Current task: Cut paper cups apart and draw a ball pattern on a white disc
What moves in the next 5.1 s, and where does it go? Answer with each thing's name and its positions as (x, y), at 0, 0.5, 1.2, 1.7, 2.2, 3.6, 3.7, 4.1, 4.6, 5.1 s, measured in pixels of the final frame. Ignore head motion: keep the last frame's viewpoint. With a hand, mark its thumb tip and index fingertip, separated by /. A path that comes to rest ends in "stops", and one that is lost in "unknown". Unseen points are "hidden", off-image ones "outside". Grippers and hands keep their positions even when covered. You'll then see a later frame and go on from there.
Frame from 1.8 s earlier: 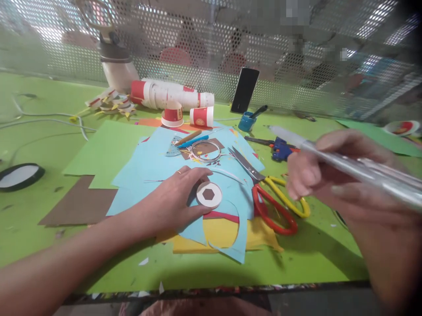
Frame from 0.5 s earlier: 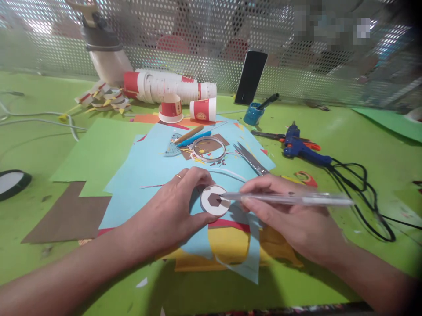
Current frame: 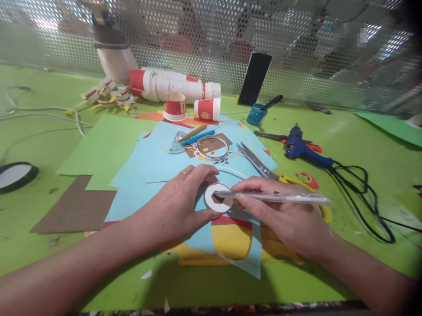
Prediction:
silver pen: (272, 197) (269, 197) (275, 197) (288, 189) (291, 187) (294, 187) (293, 187) (291, 184) (296, 184) (274, 164)
left hand: (218, 210)/(217, 181) (217, 210)/(217, 180) (218, 210)/(217, 182) (218, 210)/(215, 189) (218, 209)/(216, 195) (220, 208)/(223, 204) (219, 207)/(222, 204) (217, 213)/(222, 203) (199, 217)/(219, 198) (205, 223)/(217, 203)
right hand: (238, 198)/(232, 197) (235, 199)/(228, 197) (239, 197)/(233, 196) (252, 188)/(247, 190) (255, 184)/(249, 186) (257, 183)/(250, 186) (257, 183)/(250, 186) (256, 180)/(251, 185) (260, 181)/(251, 182) (244, 170)/(246, 187)

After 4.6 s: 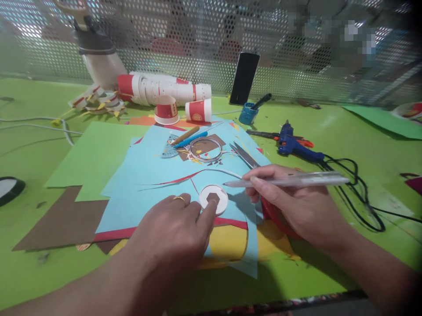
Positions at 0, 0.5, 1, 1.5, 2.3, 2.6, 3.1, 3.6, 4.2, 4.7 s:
silver pen: (286, 182) (264, 163) (268, 159) (269, 164) (244, 169) (245, 170) (244, 171) (244, 169) stops
left hand: (195, 221)/(214, 200) (201, 226)/(212, 205) (204, 225)/(213, 204) (206, 216)/(213, 204) (196, 227)/(213, 208) stops
right hand: (252, 181)/(244, 182) (236, 171)/(239, 187) (240, 169)/(242, 181) (240, 174)/(242, 185) (219, 181)/(220, 196) (218, 182)/(220, 194) (219, 186)/(220, 195) (218, 181)/(221, 193) (220, 177)/(223, 189) (220, 176)/(224, 189)

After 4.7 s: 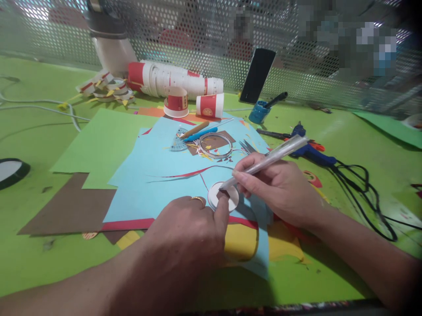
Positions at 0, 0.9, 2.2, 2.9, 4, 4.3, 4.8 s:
silver pen: (263, 164) (266, 165) (269, 167) (262, 162) (281, 163) stops
left hand: (203, 221)/(221, 196) (206, 224)/(220, 199) (206, 224)/(220, 200) (202, 223)/(214, 208) (212, 225)/(220, 202) stops
right hand: (235, 173)/(239, 186) (240, 175)/(241, 185) (239, 176)/(241, 185) (232, 175)/(234, 192) (250, 169)/(251, 190) stops

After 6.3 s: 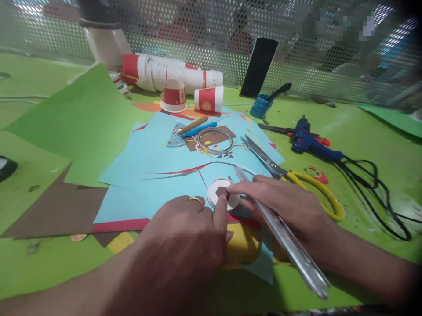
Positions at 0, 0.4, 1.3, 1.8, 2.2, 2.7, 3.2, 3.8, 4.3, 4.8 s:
silver pen: (277, 226) (277, 225) (275, 226) (271, 228) (267, 230) (266, 231) (268, 229) (307, 167) (299, 211) (284, 233)
left hand: (203, 230)/(213, 215) (202, 230)/(213, 222) (200, 234)/(213, 220) (200, 234)/(215, 218) (200, 228)/(214, 213) (215, 206)/(215, 198) (202, 215)/(217, 199) (196, 219)/(220, 199) (198, 219)/(214, 207) (195, 218)/(216, 208)
right hand: (245, 209)/(229, 194) (245, 209)/(229, 194) (244, 213)/(229, 199) (244, 214)/(228, 200) (245, 216)/(228, 204) (244, 215)/(230, 207) (244, 216)/(228, 204) (258, 167)/(244, 167) (249, 192)/(232, 187) (244, 210)/(227, 201)

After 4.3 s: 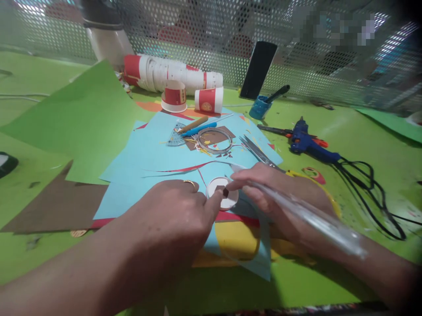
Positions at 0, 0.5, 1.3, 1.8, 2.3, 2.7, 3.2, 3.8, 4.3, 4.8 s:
silver pen: (295, 208) (281, 230) (267, 231) (266, 232) (265, 232) (266, 232) (266, 233) (288, 223) (303, 170) (282, 169)
left hand: (197, 217)/(213, 205) (194, 216)/(215, 206) (207, 215)/(215, 215) (209, 212)/(215, 211) (205, 212)/(216, 213) (210, 213)/(216, 214) (207, 214)/(213, 216) (205, 220)/(214, 219) (205, 221)/(213, 214) (207, 218)/(216, 208)
right hand: (247, 190)/(231, 185) (242, 208)/(225, 199) (247, 217)/(228, 201) (246, 217)/(227, 197) (247, 220)/(227, 196) (248, 219)/(226, 197) (245, 219)/(226, 197) (244, 205)/(226, 191) (246, 176)/(242, 182) (234, 178)/(231, 184)

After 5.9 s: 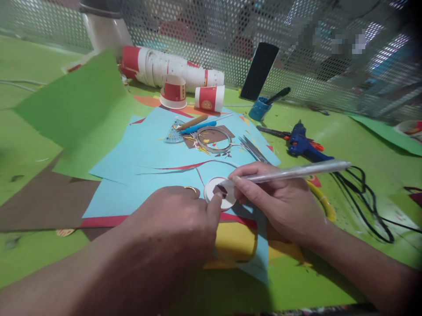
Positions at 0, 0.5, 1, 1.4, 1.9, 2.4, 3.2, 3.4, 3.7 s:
silver pen: (285, 175) (288, 173) (290, 172) (293, 173) (294, 173) (296, 174) (300, 174) (301, 174) (304, 176)
left hand: (203, 218)/(212, 208) (204, 220)/(210, 211) (201, 220)/(210, 208) (202, 221)/(210, 211) (205, 219)/(213, 220) (202, 224)/(215, 220) (193, 230)/(216, 224) (194, 231)/(217, 221) (196, 228)/(219, 218)
right hand: (233, 182)/(231, 187) (237, 181)/(233, 186) (239, 181)/(235, 186) (239, 181)/(237, 186) (240, 181)/(237, 185) (242, 182)/(239, 187) (245, 183)/(243, 192) stops

